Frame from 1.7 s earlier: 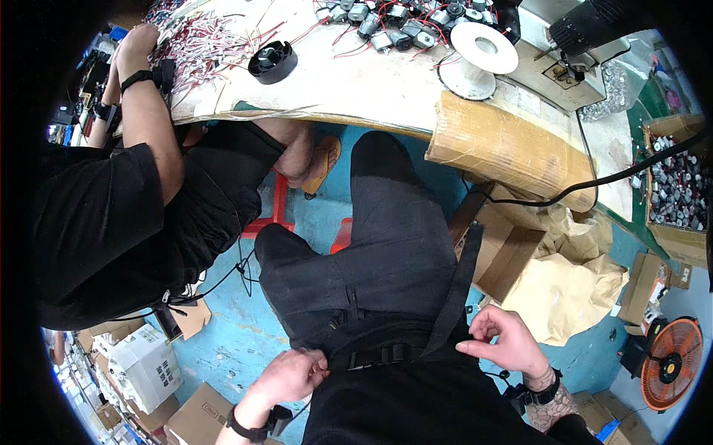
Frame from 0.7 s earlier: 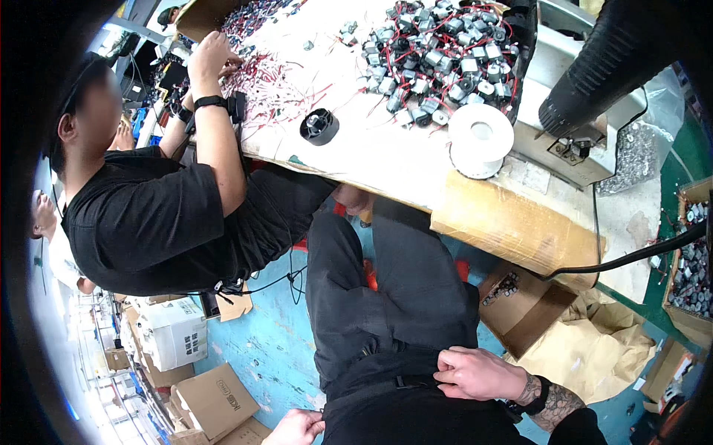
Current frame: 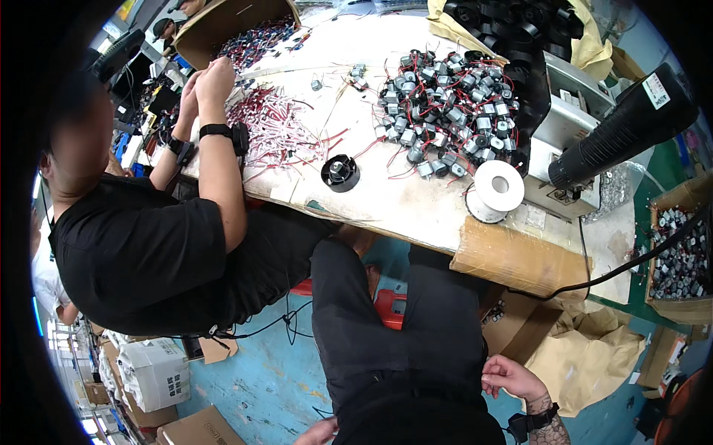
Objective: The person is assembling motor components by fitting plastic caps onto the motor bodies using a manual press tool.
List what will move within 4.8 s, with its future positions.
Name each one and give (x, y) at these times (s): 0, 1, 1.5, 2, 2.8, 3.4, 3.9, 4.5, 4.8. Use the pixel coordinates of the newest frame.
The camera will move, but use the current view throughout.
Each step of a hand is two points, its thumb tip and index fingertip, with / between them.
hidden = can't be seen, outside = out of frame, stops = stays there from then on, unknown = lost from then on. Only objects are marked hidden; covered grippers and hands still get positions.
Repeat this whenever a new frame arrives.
round black plastic cap: (340, 172) (340, 172) (340, 172) (340, 172) (340, 172) (340, 172) (340, 172) (413, 163) (471, 174)
small motor with wires and blue circuit board: (339, 169) (339, 169) (339, 169) (339, 169) (339, 169) (339, 169) (339, 169) (405, 163) (465, 170)
black electric screwdriver: (618, 131) (618, 131) (618, 131) (618, 131) (618, 131) (618, 131) (618, 131) (618, 131) (638, 148)
left hand: (337, 415)/(342, 418) (356, 344)/(360, 346) (348, 302)/(354, 303) (316, 195)/(324, 195) (204, 89)/(206, 88) (260, 134)/(255, 136) (342, 220)/(315, 176) (422, 197)/(400, 122) (476, 213)/(461, 127)
right hand: (483, 380)/(482, 380) (488, 374)/(482, 370) (494, 330)/(487, 330) (508, 321)/(503, 319) (520, 355)/(517, 352) (520, 354)/(519, 348) (524, 323)/(525, 317) (607, 258)/(610, 229) (628, 168)/(618, 138)

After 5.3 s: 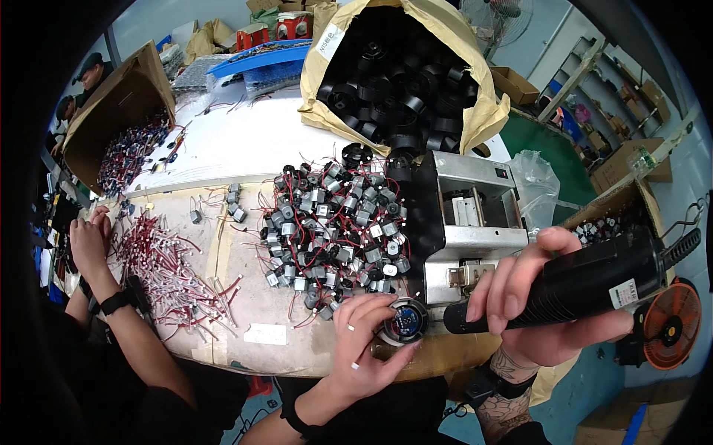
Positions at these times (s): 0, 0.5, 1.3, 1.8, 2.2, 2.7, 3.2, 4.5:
round black plastic cap: (404, 322) (404, 322) (405, 322) (403, 320) (403, 320) (406, 323) (356, 309) (368, 318)
small motor with wires and blue circuit board: (407, 322) (407, 321) (407, 321) (406, 320) (406, 320) (408, 322) (358, 313) (371, 317)
black electric screwdriver: (566, 287) (566, 288) (547, 320) (561, 324) (580, 361) (570, 338) (538, 343) (502, 343)
left hand: (412, 343)/(393, 308) (413, 345)/(393, 300) (415, 345)/(396, 301) (417, 353)/(380, 300) (405, 383)/(404, 368) (403, 351)/(403, 309) (318, 298)/(359, 276) (342, 334)/(354, 284)
right hand: (630, 330)/(549, 202) (647, 288)/(552, 222) (637, 321)/(524, 251) (650, 355)/(555, 270) (644, 338)/(611, 332) (636, 360)/(543, 295) (560, 374)/(490, 304) (554, 370)/(440, 329)

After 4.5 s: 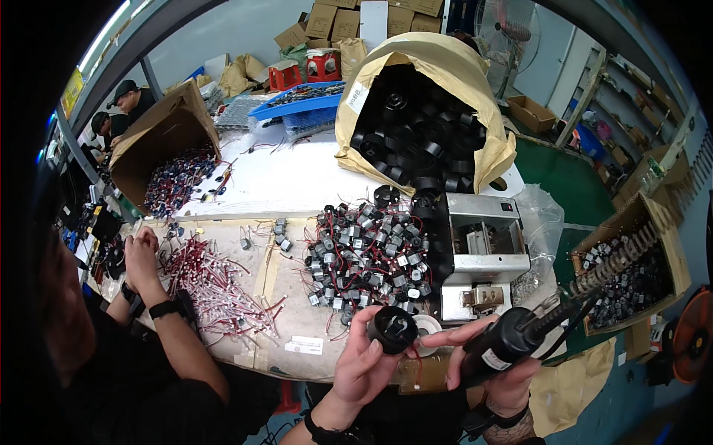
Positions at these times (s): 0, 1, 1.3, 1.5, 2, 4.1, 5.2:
round black plastic cap: (392, 329) (421, 335) stops
small motor with wires and blue circuit board: (394, 327) (422, 334) (426, 335) (427, 335) (423, 337) (423, 333) (418, 327)
black electric screwdriver: (498, 347) (561, 327) (558, 323) (557, 322) (558, 319) (523, 320) (519, 326)
left hand: (370, 339)/(382, 302) (429, 354)/(419, 312) (426, 353)/(425, 328) (427, 352)/(426, 325) (426, 354)/(422, 327) (422, 355)/(421, 322) (422, 329)/(422, 322)
right hand: (535, 365)/(448, 336) (627, 349)/(554, 275) (623, 343)/(550, 274) (625, 342)/(546, 274) (621, 337)/(536, 276) (598, 343)/(492, 295) (562, 354)/(487, 287)

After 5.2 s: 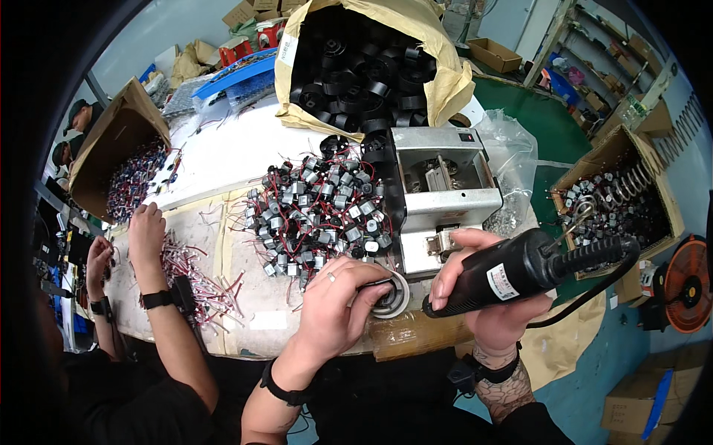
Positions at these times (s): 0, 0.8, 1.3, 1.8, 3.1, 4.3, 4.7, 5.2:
round black plastic cap: (384, 295) (377, 303) (395, 304) (410, 332) (477, 351) (422, 367) (419, 369) (428, 366)
small motor with wires and blue circuit board: (377, 286) (362, 280) (355, 280) (332, 303) (380, 279) (387, 311) stops
black electric screwdriver: (494, 276) (442, 213) stops
left hand: (383, 287)/(381, 280) (365, 280)/(356, 267) (360, 287)/(351, 268) (323, 289)/(311, 274) (370, 268)/(361, 254) (433, 388)/(426, 343) (429, 389)/(422, 343) (431, 388)/(435, 345)
right hand: (554, 310)/(451, 231) (384, 326)/(404, 272) (390, 332)/(401, 265) (417, 364)/(405, 299) (493, 349)/(469, 351) (438, 364)/(407, 341) (428, 368)/(406, 345) (438, 365)/(416, 345)

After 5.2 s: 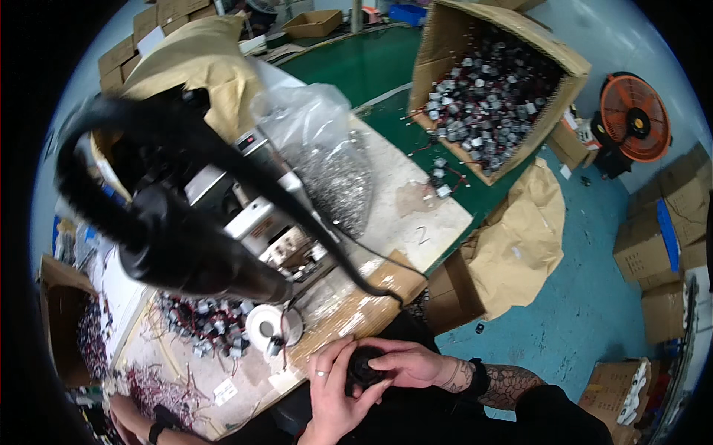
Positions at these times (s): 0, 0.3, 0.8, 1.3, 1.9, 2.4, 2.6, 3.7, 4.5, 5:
round black plastic cap: (367, 366) (422, 323) hidden hidden hidden hidden hidden hidden hidden hidden
small motor with wires and blue circuit board: (275, 346) (275, 346) (275, 346) (275, 346) (275, 346) (275, 346) (275, 346) (290, 352) (362, 391) (345, 367)
left hand: (386, 383)/(356, 346) (378, 388)/(354, 351) (362, 388)/(355, 366) (272, 381)/(265, 374) (285, 390)/(279, 383) (337, 371)/(331, 356) (344, 363)/(340, 352) (252, 379)/(250, 371) (179, 186)/(166, 171) (168, 264)/(171, 261)
right hand: (374, 361)/(345, 351) (432, 320)/(411, 311) (458, 213)/(450, 210) (420, 298)/(419, 307) (338, 359)/(320, 339) (347, 365)/(335, 356) (349, 360)/(340, 351) (309, 359)/(288, 336) (369, 399)/(360, 379) (357, 380)/(343, 362)

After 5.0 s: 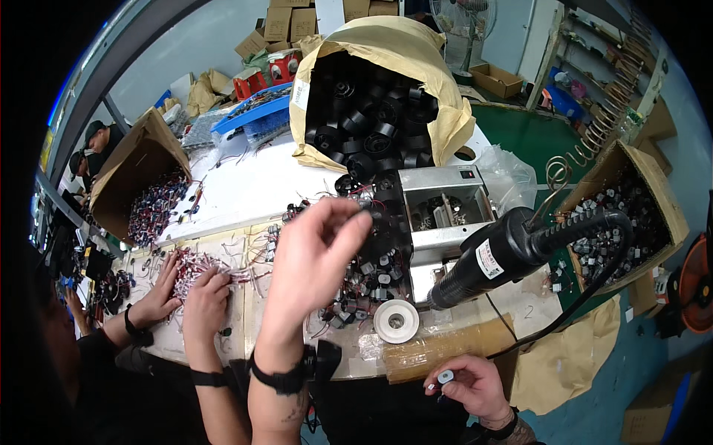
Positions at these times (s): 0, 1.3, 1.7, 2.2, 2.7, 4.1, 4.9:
small motor with wires and blue circuit board: (446, 377) (419, 357) (394, 371) (386, 319) (392, 322) stops
black electric screwdriver: (490, 258) (490, 258) (490, 258) (490, 258) (490, 258) (542, 293) (483, 340)
round black plastic cap: (365, 226) (393, 323) stops
left hand: (365, 223)/(354, 219) (375, 349)/(374, 320) (399, 386)/(396, 355) (383, 321)/(374, 301) (403, 327)/(388, 313) (389, 318)/(379, 304) (392, 376)/(390, 365)
right hand: (440, 393)/(437, 375) (419, 367)/(418, 343) (411, 377)/(405, 355) (437, 353)/(449, 322) (448, 347)/(461, 318) (526, 343)/(512, 242) (513, 377)/(474, 302)

